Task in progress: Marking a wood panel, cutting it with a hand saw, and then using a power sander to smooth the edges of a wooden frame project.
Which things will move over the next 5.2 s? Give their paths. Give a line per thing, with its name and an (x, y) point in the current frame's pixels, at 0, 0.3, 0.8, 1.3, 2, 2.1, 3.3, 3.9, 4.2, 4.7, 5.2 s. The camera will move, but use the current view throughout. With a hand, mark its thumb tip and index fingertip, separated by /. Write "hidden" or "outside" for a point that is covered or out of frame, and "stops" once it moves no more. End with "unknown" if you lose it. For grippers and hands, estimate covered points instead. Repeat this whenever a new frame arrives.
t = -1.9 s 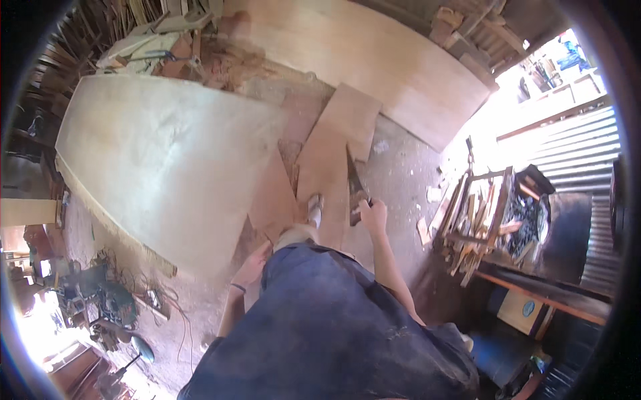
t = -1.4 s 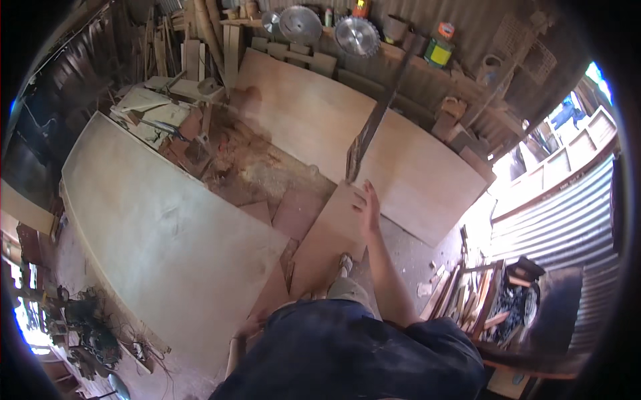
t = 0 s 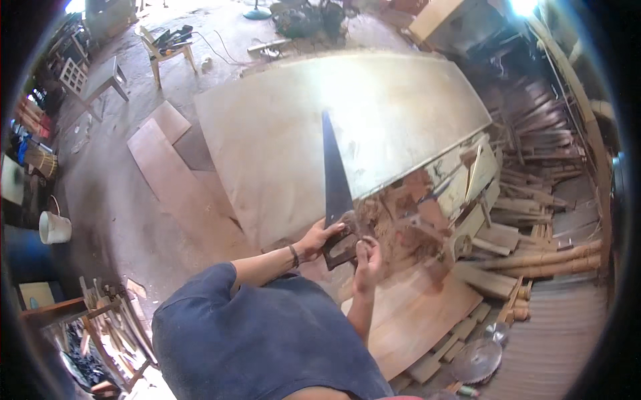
hand saw: (338, 195) (336, 187) (325, 190) (318, 162) (329, 189) (329, 189) (322, 192) (321, 173) (306, 134) (285, 101) (290, 111)
large pale plywood sheet: (335, 130) (335, 130) (335, 130) (339, 116) (345, 117) (345, 117) (340, 119) (341, 121) (337, 126) (340, 148) (343, 157)
left hand: (342, 224)/(345, 221) (319, 203)/(322, 205) (241, 229)/(222, 226) (238, 230)/(219, 227) (246, 229)/(229, 227) (246, 230)/(229, 228) (246, 231)/(229, 229) (241, 230)/(221, 227) (257, 193)/(239, 181) (254, 91)/(245, 81) (255, 84)/(247, 86)
right hand: (360, 242)/(367, 234) (354, 213)/(358, 204) (328, 209)/(330, 196) (322, 181)/(323, 171) (342, 220)/(343, 209) (343, 220)/(344, 209) (337, 227)/(340, 232) (335, 204)/(335, 207) (315, 158)/(319, 165) (293, 118)/(296, 125) (299, 132)/(303, 140)

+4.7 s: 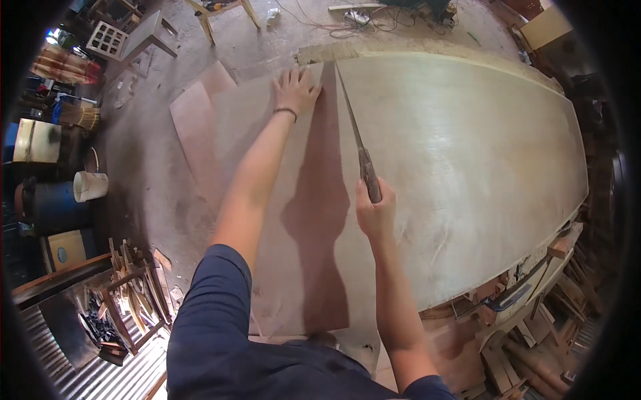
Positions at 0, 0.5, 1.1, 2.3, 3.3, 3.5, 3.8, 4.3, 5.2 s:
hand saw: (358, 138) (361, 160) (366, 163) (354, 141) (344, 140) (325, 150) (314, 156) (305, 126) (303, 102)
large pale plywood sheet: (426, 175) (424, 187) (428, 188) (423, 185) (415, 177) (408, 179) (402, 185) (401, 181) (410, 178)
left hand: (318, 85)/(307, 67) (322, 76)/(310, 74) (325, 80)/(310, 85) (310, 78)/(305, 86) (301, 77)/(289, 84) (293, 80)/(281, 87) (288, 81)/(279, 82) (287, 83)/(282, 89) (294, 86)/(289, 93)
right hand: (363, 177)/(365, 191) (366, 209)/(367, 223) (373, 217)/(379, 229) (359, 182)/(364, 190) (346, 183)/(358, 195) (318, 195)/(335, 209) (307, 204)/(320, 220) (303, 159)/(311, 171) (305, 132)/(313, 145)

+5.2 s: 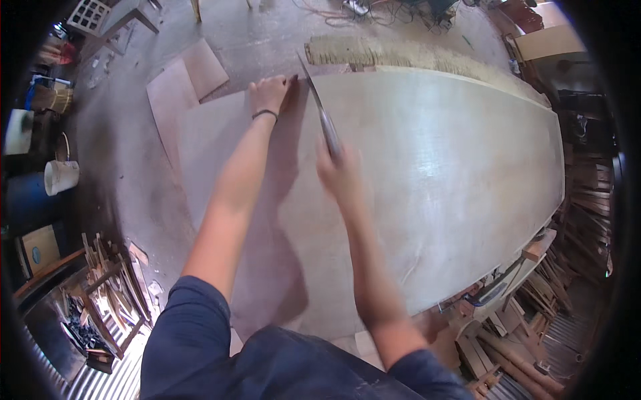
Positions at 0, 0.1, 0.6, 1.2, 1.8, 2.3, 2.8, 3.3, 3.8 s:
hand saw: (320, 108) (323, 75) (314, 83) (303, 126) (313, 186) (316, 190) (322, 219) (334, 237) (330, 229)
large pale plywood sheet: (406, 185) (416, 189) (408, 194) (387, 192) (388, 193) (392, 193) (390, 196) (392, 193) (393, 184)
left hand: (293, 80)/(286, 87) (304, 76)/(297, 83) (299, 82)/(290, 85) (281, 81)/(272, 88) (275, 79)/(266, 87) (274, 80)/(267, 87) (271, 80)/(266, 87) (275, 78)/(269, 85) (277, 74)/(270, 83)
right hand: (322, 142)/(326, 155) (318, 82)/(326, 95) (305, 81)/(311, 94) (300, 160)/(303, 170) (312, 242)/(317, 248) (318, 244)/(321, 248) (323, 259)/(324, 260) (333, 281)/(335, 279) (339, 278)/(340, 249)

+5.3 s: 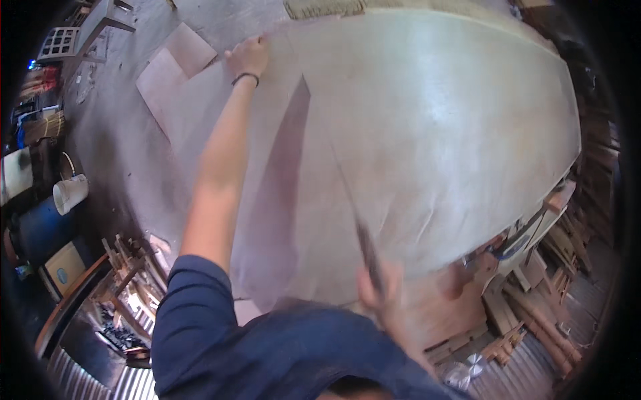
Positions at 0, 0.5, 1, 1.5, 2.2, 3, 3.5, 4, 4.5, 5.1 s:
hand saw: (352, 205) (352, 208) (355, 213) (355, 219) (320, 111) (356, 231) (363, 233) (362, 240) (366, 248) (369, 230)
left hand: (263, 35)/(258, 41) (263, 35)/(257, 41) (266, 36)/(260, 41) (264, 34)/(258, 39) (274, 29)/(268, 34) (264, 35)/(259, 38) (270, 29)/(263, 34) (263, 29)/(258, 29) (264, 25)/(257, 28) (270, 23)/(262, 27)
right hand: (354, 251)/(351, 243) (359, 267)/(359, 246) (362, 272)/(362, 257) (359, 285)/(357, 269) (320, 145)/(326, 154) (369, 304)/(369, 284) (369, 304)/(370, 282) (367, 310)/(366, 302) (376, 322)/(375, 300) (375, 288)/(381, 260)

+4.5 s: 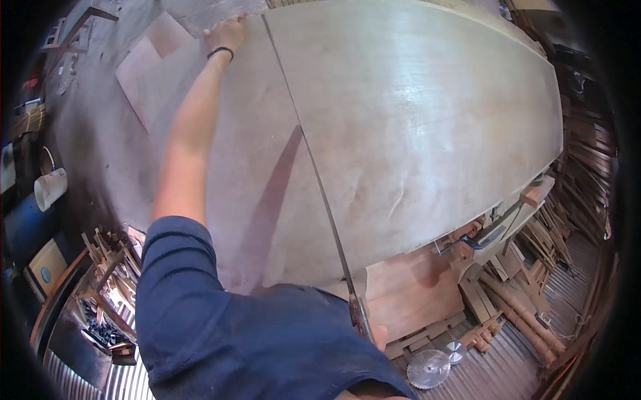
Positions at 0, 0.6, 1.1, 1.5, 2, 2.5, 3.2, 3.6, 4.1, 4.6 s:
hand saw: (335, 235) (338, 218) (302, 102) (307, 90) (349, 75) (339, 76) (360, 137) (357, 119) (374, 191) (371, 192)
large pale plywood sheet: (386, 122) (387, 121) (419, 113) (424, 114) (447, 119) (452, 116) (441, 109) (440, 108) (443, 104) (447, 103)
left hand: (242, 16)/(235, 19) (248, 14)/(240, 17) (218, 105)/(195, 86) (228, 221)/(215, 212) (265, 203)/(248, 199) (257, 196)/(231, 197) (253, 192)/(229, 201) (254, 189)/(236, 194) (252, 186)/(232, 192) (249, 181)/(222, 184)
right hand: (348, 308)/(346, 286) (345, 275)/(350, 248) (296, 118)/(302, 127) (301, 103)/(307, 109) (345, 86)/(348, 94) (333, 88)/(336, 91) (358, 161)/(358, 164) (354, 133)/(357, 135) (377, 240)/(380, 245) (369, 238)/(374, 244)

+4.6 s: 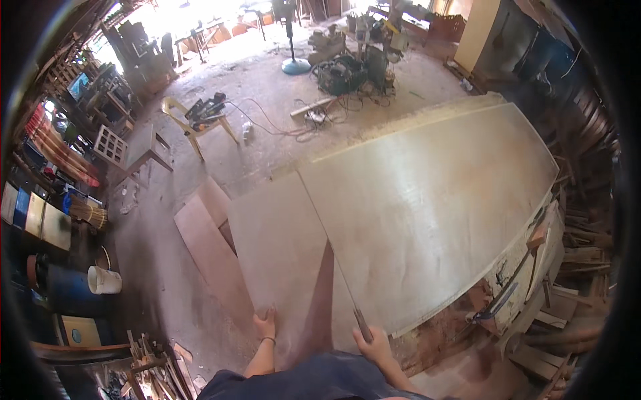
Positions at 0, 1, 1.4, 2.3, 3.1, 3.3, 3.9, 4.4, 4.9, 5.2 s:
hand saw: (351, 298) (347, 296) (339, 267) (338, 240) (345, 287) (354, 301) (348, 285) (351, 307) (359, 328) (341, 265)
large pale plywood sheet: (406, 215) (388, 235) (398, 231) (402, 229) (392, 228) (385, 229) (387, 237) (387, 237) (390, 239) hidden
left hand: (275, 306)/(257, 310) (268, 309)/(252, 313) (272, 308)/(261, 310) (280, 304)/(270, 307) (268, 305)/(256, 305) (267, 306)/(255, 310) stops
right hand: (354, 330)/(363, 336) (355, 323)/(360, 311) (342, 287)/(347, 273) (336, 250)/(342, 240) (350, 306)/(356, 292) (366, 333)/(370, 318) (354, 304)/(357, 290) (358, 332)/(361, 316) (371, 365)/(377, 347) (340, 274)/(345, 263)

